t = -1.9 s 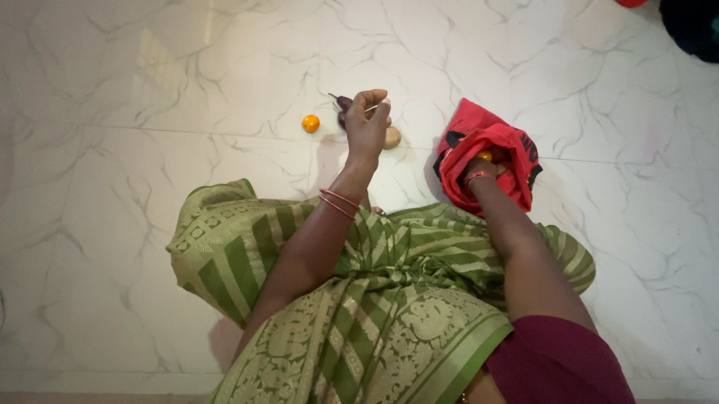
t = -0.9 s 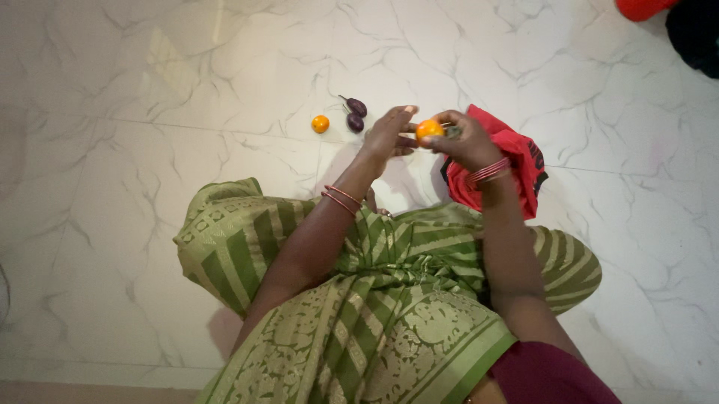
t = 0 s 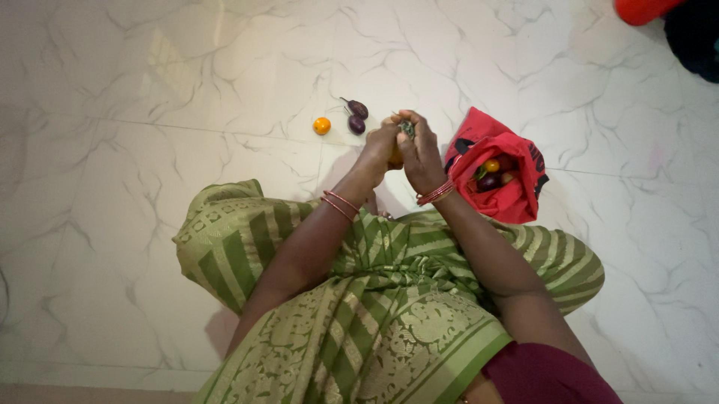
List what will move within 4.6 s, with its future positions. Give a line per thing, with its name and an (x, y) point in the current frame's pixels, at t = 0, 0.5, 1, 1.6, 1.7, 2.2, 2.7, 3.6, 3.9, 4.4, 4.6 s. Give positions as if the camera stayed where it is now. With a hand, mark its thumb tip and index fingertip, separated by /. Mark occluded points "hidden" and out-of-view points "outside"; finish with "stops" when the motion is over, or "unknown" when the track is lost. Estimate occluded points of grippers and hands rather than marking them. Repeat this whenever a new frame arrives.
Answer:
orange-red tomato: (395, 155) (375, 137) (385, 135) (404, 138) (405, 138) (378, 115) (395, 122) (402, 128) (392, 127) (385, 125) (383, 127)
small green patterned cloth: (406, 129) (382, 143) (402, 131) (421, 122) (422, 122) (393, 138) (423, 128) (421, 124) (415, 122) (402, 119) (401, 119)
left hand: (394, 125)/(404, 135) (369, 114)/(389, 117) (379, 119)/(393, 117) (403, 130)/(408, 122) (406, 133)/(406, 123) (385, 112)/(371, 106) (393, 111)/(396, 112) (408, 118)/(413, 111) (409, 121)/(407, 115) (398, 118)/(395, 113) (394, 117)/(393, 114)
right hand: (402, 136)/(404, 113) (386, 149)/(380, 115) (398, 131)/(400, 121) (413, 123)/(417, 110) (415, 122)/(421, 110) (394, 141)/(393, 131) (417, 127)/(418, 114) (414, 126)/(420, 123) (415, 128)/(418, 111) (524, 349)/(540, 357) (500, 341)/(508, 348)

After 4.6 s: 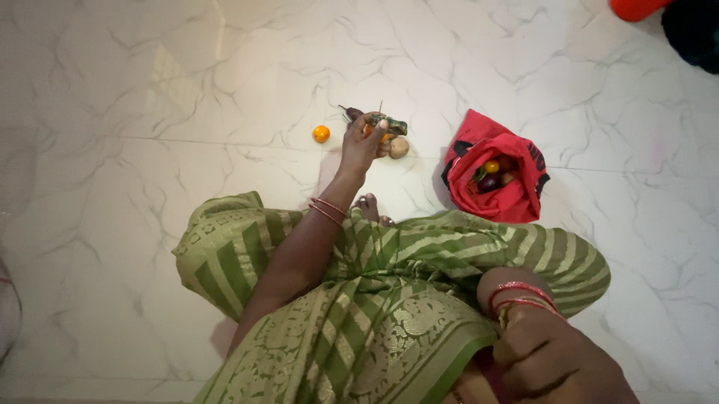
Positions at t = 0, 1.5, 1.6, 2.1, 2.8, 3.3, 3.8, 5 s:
orange-red tomato: (374, 132) (380, 135) (379, 129) (354, 115) (361, 122) (360, 118) (367, 127) (378, 130)
small green patterned cloth: (391, 125) (385, 117) (391, 116) (375, 126) (387, 123) (376, 131) (390, 122) (396, 117)
left hand: (384, 123)/(383, 120) (369, 128)/(376, 112) (370, 129)/(377, 110) (342, 117)/(347, 102) (342, 119)/(351, 111) (342, 116)/(361, 112) (356, 119)/(371, 119) (367, 122)/(375, 111)
right hand: (484, 332)/(491, 338) (396, 124)/(388, 107) (401, 123)/(392, 103) (382, 135)/(376, 116) (387, 128)/(385, 112) (377, 136)/(376, 120) (390, 125)/(391, 111) (392, 119)/(394, 107)

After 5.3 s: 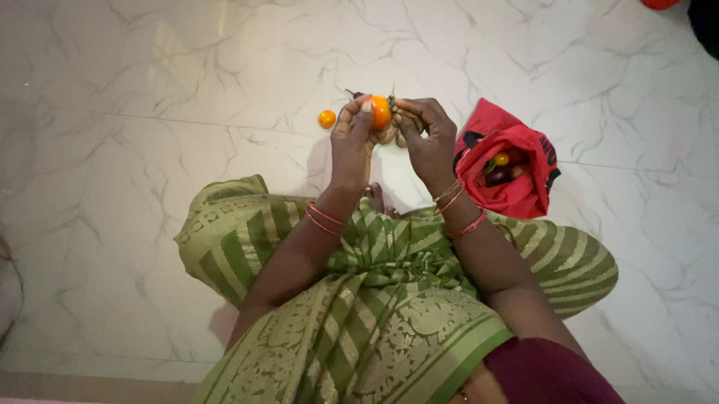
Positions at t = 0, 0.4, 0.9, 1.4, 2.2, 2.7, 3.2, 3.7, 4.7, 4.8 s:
orange-red tomato: (376, 112) (390, 120) (371, 113) (388, 124) (379, 117) (389, 120) (368, 112) (368, 113) (389, 124) (378, 118)
small green patterned cloth: (402, 110) (409, 107) (398, 119) (409, 108) (401, 116) (414, 107) (398, 120) (396, 125) (413, 110) (406, 116)
left hand: (364, 107)/(370, 99) (381, 115)/(386, 100) (357, 107)/(362, 101) (384, 119)/(388, 108) (385, 119)/(380, 102) (373, 110)/(387, 100) (352, 102)/(360, 105) (354, 104)/(358, 107) (390, 120)/(388, 109) (376, 113)/(376, 106)
right hand: (400, 119)/(399, 103) (406, 112)/(406, 98) (394, 122)/(393, 108) (406, 114)/(406, 100) (400, 120)/(398, 107) (407, 110)/(408, 95) (392, 124)/(392, 110) (388, 128)/(389, 114) (405, 114)/(406, 100) (400, 119)/(400, 104)

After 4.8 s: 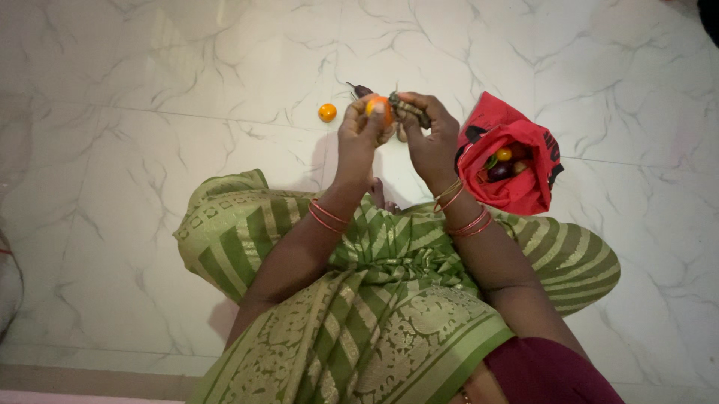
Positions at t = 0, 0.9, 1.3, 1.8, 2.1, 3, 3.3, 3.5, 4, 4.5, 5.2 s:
orange-red tomato: (380, 111) (385, 104) (391, 111) (372, 107) (389, 118) (367, 107) (382, 118) (388, 119) (370, 108) (364, 102) (389, 120)
small green patterned cloth: (408, 109) (415, 105) (415, 102) (400, 112) (410, 106) (394, 117) (405, 108) (410, 106) (396, 116) (391, 118) (410, 106)
left hand: (377, 106)/(377, 99) (378, 103)/(381, 103) (388, 113)/(382, 92) (362, 100)/(363, 102) (387, 112)/(380, 111) (360, 98)/(364, 101) (380, 110)/(378, 109) (389, 114)/(385, 110) (363, 104)/(357, 91) (349, 99)/(353, 96) (395, 123)/(385, 107)
right hand: (401, 113)/(402, 97) (408, 107)/(409, 93) (408, 107)/(410, 93) (395, 118)/(395, 104) (406, 110)/(407, 96) (391, 121)/(389, 108) (402, 111)/(403, 98) (405, 109)/(406, 95) (391, 118)/(392, 105) (388, 122)/(387, 109) (404, 110)/(405, 97)

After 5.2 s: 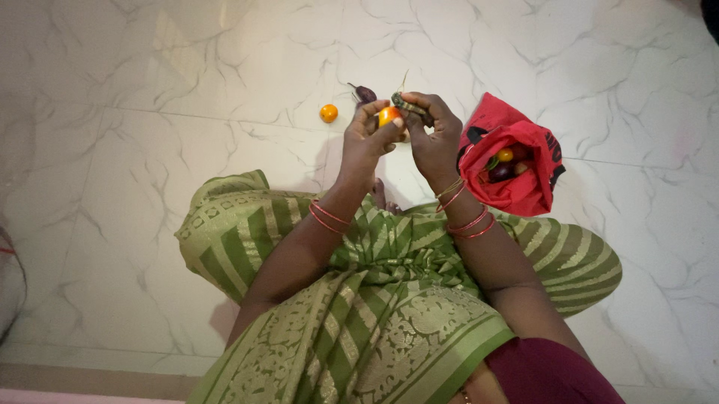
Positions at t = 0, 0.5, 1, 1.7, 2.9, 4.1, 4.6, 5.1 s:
orange-red tomato: (390, 120) (366, 107) (369, 104) (380, 117) (370, 110) (380, 112) (373, 111) (381, 111)
small green patterned cloth: (410, 107) (394, 117) (397, 116) (403, 109) (397, 112) (409, 105) (399, 111) (406, 108)
left hand: (395, 123)/(385, 108) (366, 102)/(357, 97) (364, 103)/(358, 103) (386, 110)/(386, 107) (370, 104)/(372, 95) (382, 110)/(381, 101) (372, 107)/(367, 92) (371, 103)/(376, 96)
right hand: (405, 110)/(405, 98) (392, 122)/(390, 107) (393, 120)/(393, 106) (401, 115)/(398, 101) (394, 117)/(394, 102) (402, 110)/(403, 96) (394, 115)/(394, 102) (402, 114)/(399, 99)

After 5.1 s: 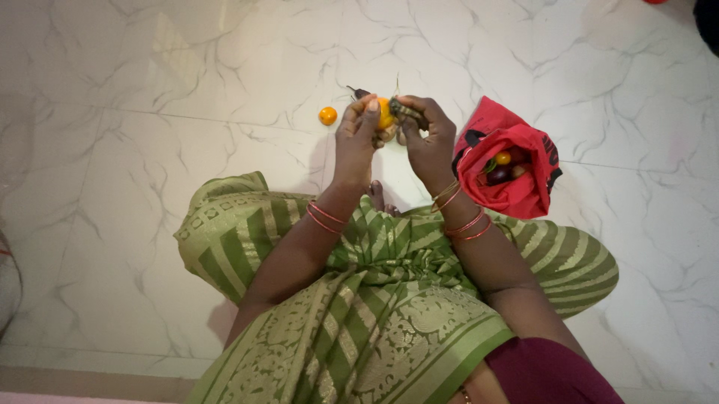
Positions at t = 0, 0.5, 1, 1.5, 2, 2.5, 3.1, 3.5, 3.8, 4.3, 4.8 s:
left hand: (371, 106)/(376, 99) (363, 101)/(368, 99) (381, 108)/(388, 107) (370, 106)/(373, 104) (365, 105)/(373, 101) (353, 102)/(361, 96) (358, 104)/(359, 100) (369, 105)/(370, 95) (373, 107)/(367, 97) (368, 107)/(367, 94) (393, 123)/(374, 97)

